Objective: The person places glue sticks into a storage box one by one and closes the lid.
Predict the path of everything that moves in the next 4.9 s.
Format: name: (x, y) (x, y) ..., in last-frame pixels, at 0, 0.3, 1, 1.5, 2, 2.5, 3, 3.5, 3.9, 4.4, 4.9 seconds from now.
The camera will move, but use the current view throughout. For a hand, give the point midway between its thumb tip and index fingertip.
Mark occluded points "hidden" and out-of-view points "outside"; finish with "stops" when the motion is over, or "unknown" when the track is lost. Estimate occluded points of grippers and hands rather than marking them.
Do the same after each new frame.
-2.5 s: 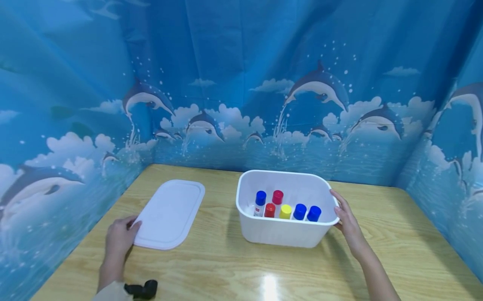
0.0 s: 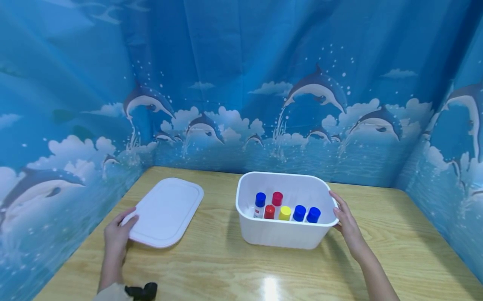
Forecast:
white plastic lid: (167, 211) (166, 208) (172, 191) (185, 181) (200, 177) (217, 179) (235, 180) (254, 183) (264, 189) (272, 189) (287, 180)
left hand: (132, 211) (132, 207) (135, 190) (146, 175) (162, 167) (181, 166) (198, 162) (217, 162) (226, 164) (231, 161) (231, 169)

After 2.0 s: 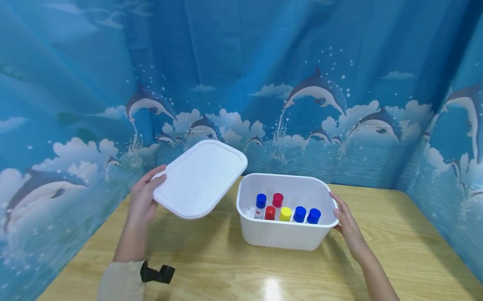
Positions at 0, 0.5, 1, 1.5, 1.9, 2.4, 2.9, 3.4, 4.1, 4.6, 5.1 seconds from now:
white plastic lid: (201, 178) (218, 180) (236, 181) (254, 184) (264, 190) (272, 190) (287, 181) (288, 191) (286, 194) stops
left hand: (164, 168) (183, 167) (199, 164) (218, 163) (227, 165) (232, 163) (231, 170) (234, 181) (236, 183) (239, 185) (241, 185)
right hand: (333, 199) (334, 200) (322, 172) (299, 160) (301, 160) (309, 162) (329, 166) (331, 177) (325, 185) stops

